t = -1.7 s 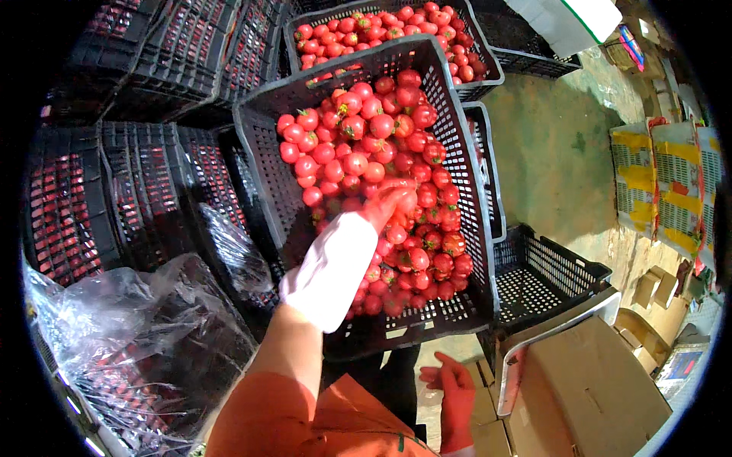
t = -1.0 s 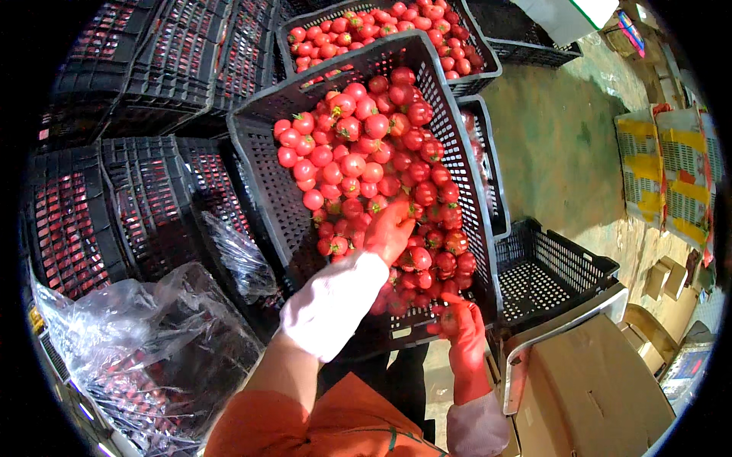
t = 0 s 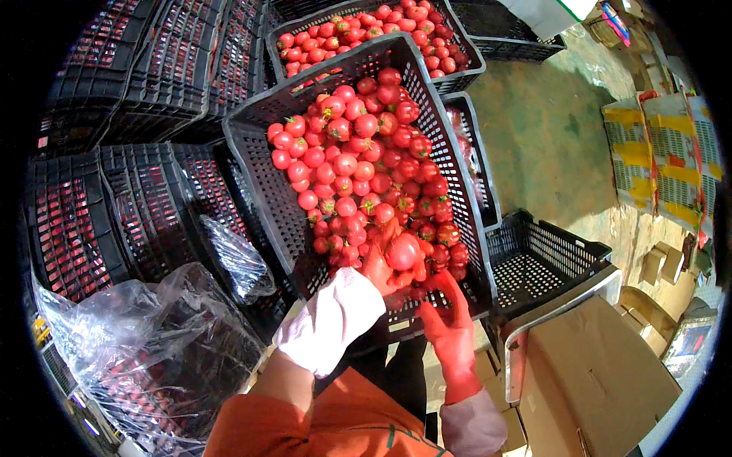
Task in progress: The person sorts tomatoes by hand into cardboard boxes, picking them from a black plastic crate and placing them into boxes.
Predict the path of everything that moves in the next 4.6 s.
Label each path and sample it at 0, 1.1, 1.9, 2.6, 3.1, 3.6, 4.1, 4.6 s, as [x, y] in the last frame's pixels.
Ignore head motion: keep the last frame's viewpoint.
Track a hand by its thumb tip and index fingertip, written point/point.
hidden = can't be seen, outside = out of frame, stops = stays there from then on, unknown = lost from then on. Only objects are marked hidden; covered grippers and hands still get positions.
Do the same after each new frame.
red tomato: hidden [437, 379] [466, 449] outside hidden hidden hidden hidden
red tomato: [403, 251] [442, 357] [488, 425] hidden hidden hidden hidden hidden
red tomato: [447, 234] [452, 261] [428, 367] [625, 456] hidden hidden hidden hidden
left hand: [403, 241]/[421, 249] [450, 272]/[454, 254] [437, 353]/[463, 360] [341, 301]/[373, 295] [328, 277]/[326, 275] [373, 263]/[358, 265] [403, 303]/[389, 285] [401, 302]/[407, 328]
right hand: [422, 310]/[437, 277] [461, 346]/[438, 339] [495, 448]/[476, 379] unknown

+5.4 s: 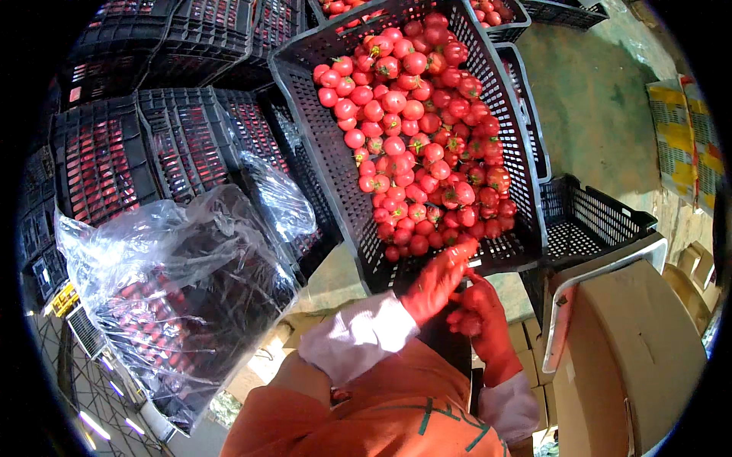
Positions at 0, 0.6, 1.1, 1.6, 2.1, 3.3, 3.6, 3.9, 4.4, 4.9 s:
red tomato: [468, 324] [468, 348] [481, 347] [486, 341] [489, 349] hidden hidden hidden hidden hidden
red tomato: [474, 300] [460, 326] [474, 324] [481, 317] [494, 321] hidden hidden hidden hidden hidden
red tomato: [463, 193] [463, 193] [463, 193] [483, 182] [475, 256] [631, 441] hidden hidden hidden hidden
red tomato: hidden hidden hidden hidden [463, 194] [463, 194] [463, 194] [463, 194] [463, 206] [458, 295]
left hand: [462, 266]/[469, 247] [474, 146]/[457, 119] [443, 147]/[430, 143] [494, 197]/[493, 183] [486, 255]/[497, 238] [398, 195]/[404, 192] [418, 205]/[417, 209] [451, 203]/[456, 182] [473, 226]/[469, 195] [471, 296]/[477, 284]
right hand: [475, 292]/[468, 273] [474, 325]/[456, 305] [485, 317]/[465, 301] [493, 308]/[475, 295] [504, 309]/[494, 280] [628, 450]/[648, 430] unknown

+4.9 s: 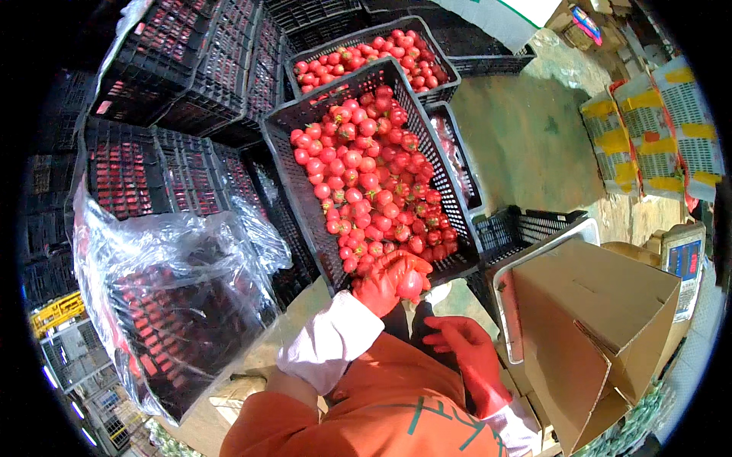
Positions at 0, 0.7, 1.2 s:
red tomato: [409, 284] [428, 321] [426, 315]
left hand: [421, 287]/[423, 275] [357, 262]/[392, 255] [432, 323]/[427, 285]
right hand: [450, 324]/[439, 321] [451, 309]/[423, 282] [420, 323]/[424, 275]

